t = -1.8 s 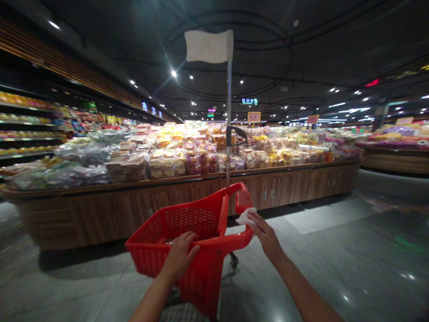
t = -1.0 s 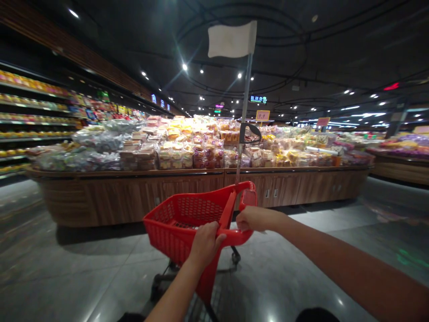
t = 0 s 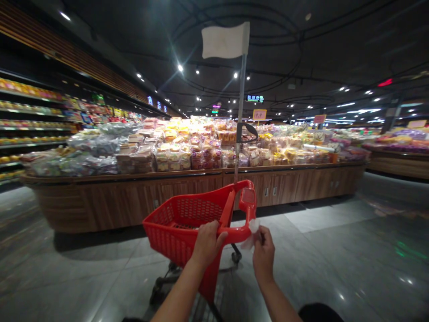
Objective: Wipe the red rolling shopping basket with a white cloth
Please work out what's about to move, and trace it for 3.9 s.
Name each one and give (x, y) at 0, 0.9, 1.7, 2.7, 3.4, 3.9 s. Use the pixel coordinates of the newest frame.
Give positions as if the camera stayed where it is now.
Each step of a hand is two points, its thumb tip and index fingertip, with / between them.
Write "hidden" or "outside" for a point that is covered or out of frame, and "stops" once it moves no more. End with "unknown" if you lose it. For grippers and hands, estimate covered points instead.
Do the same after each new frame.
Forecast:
red rolling shopping basket with flag: (194, 228) (197, 227) (196, 225) (199, 218) (200, 219) (202, 220)
white cloth: (252, 231) (242, 207) hidden (220, 208) (225, 205) (229, 210)
left hand: (226, 231)/(221, 232) (208, 240)/(207, 237) (231, 236)/(226, 226) (218, 235)/(217, 230) (218, 233)/(216, 230) (213, 232)/(212, 227)
right hand: (257, 234)/(253, 234) (246, 208)/(241, 208) unknown

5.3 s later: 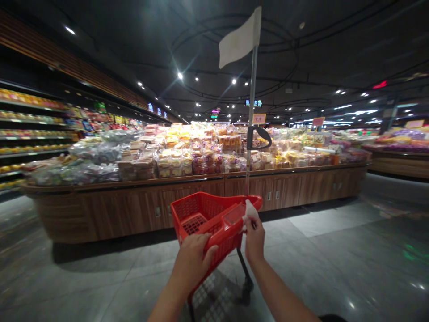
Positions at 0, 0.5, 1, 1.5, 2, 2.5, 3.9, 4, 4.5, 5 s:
red rolling shopping basket with flag: (210, 229) (210, 232) (208, 228) (209, 228) (209, 232) (208, 233) (207, 233) (207, 233) (206, 234) (204, 236)
white cloth: (250, 214) (241, 210) (237, 211) (232, 212) (243, 215) (243, 218) (250, 212) (251, 211) (251, 216) (252, 220)
left hand: (214, 244)/(212, 236) (210, 247)/(203, 238) (217, 240)/(206, 235) (216, 241)/(203, 238) (212, 242)/(199, 239) (209, 241)/(198, 240) (205, 243)/(194, 241) (203, 245)/(192, 241) (199, 248)/(189, 242) (190, 248)/(182, 239)
right hand: (245, 219)/(240, 220) (244, 206)/(242, 210) (211, 217)/(213, 216) (234, 209)/(231, 212) (249, 215)/(248, 216) (246, 225)/(242, 227) unknown

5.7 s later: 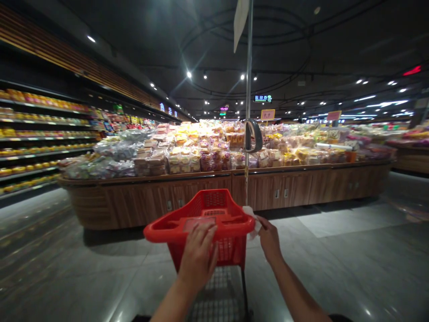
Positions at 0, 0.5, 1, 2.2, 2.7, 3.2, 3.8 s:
red rolling shopping basket with flag: (208, 225) (205, 227) (204, 231) (222, 226) (232, 231) (236, 230) (240, 233)
white cloth: (251, 220) (241, 222) (239, 228) (247, 236) (243, 232) (233, 244) (224, 248)
left hand: (213, 243)/(217, 226) (239, 235)/(237, 228) (236, 242)/(235, 238) (224, 245)/(222, 240) (214, 248)/(216, 235) (217, 250)/(213, 248) (207, 245)/(205, 241)
right hand: (255, 221)/(252, 216) (245, 221)/(239, 221) (247, 231)/(239, 230) (251, 237)/(247, 237) (245, 229)/(240, 229) (238, 239)/(231, 239) (230, 244)/(224, 244)

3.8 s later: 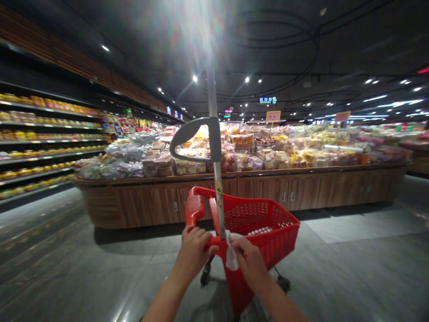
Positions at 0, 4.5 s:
left hand: (215, 246)/(213, 242) (200, 242)/(196, 240)

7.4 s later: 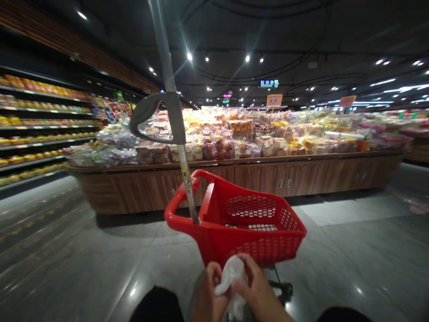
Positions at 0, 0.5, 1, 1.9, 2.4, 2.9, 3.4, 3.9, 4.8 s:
red rolling shopping basket with flag: (245, 224) (245, 224) (245, 224) (245, 224) (242, 228) (242, 225) (240, 222) (238, 220) (231, 224)
white cloth: (232, 277) (234, 294) (240, 298) (236, 293) (227, 225) (226, 223) (226, 221) (233, 221) (243, 223)
left hand: (231, 283)/(222, 280) (217, 267)/(219, 281) (217, 266)/(232, 283) unknown
right hand: (235, 280)/(234, 260) (246, 282)/(250, 281) (239, 270)/(240, 285) (241, 297)/(230, 265) (241, 241)/(226, 222) (238, 240)/(221, 221) (237, 238)/(223, 220) (245, 238)/(231, 220) (250, 236)/(238, 223)

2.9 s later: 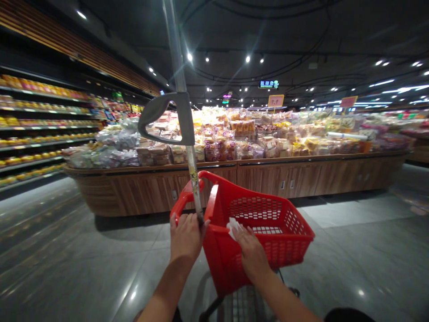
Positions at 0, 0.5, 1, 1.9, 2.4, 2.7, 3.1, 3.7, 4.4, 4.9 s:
red rolling shopping basket with flag: (251, 231) (248, 227) (246, 225) (238, 229) (235, 234) (231, 232) (225, 230) (219, 228) (213, 226) (209, 227)
white cloth: (234, 228) (233, 227) (241, 226) (251, 228) (280, 238) (275, 236) (281, 243) (284, 246) (277, 246) (267, 249)
left hand: (205, 221)/(201, 223) (205, 218)/(200, 220) (204, 216)/(198, 218) (193, 215)/(187, 217) (196, 226)/(188, 218) (238, 234)/(232, 230) (228, 233)/(220, 234) (221, 233)/(213, 235) (224, 235)/(224, 229) (252, 250)/(250, 255)
right hand: (246, 246)/(229, 226) (245, 244)/(230, 225) (254, 244)/(239, 225) (258, 242)/(246, 228) (290, 255)/(274, 236) (280, 252)/(265, 234) (291, 262)/(274, 243) (296, 267)/(276, 247) (295, 271)/(275, 249) (279, 273)/(261, 251)

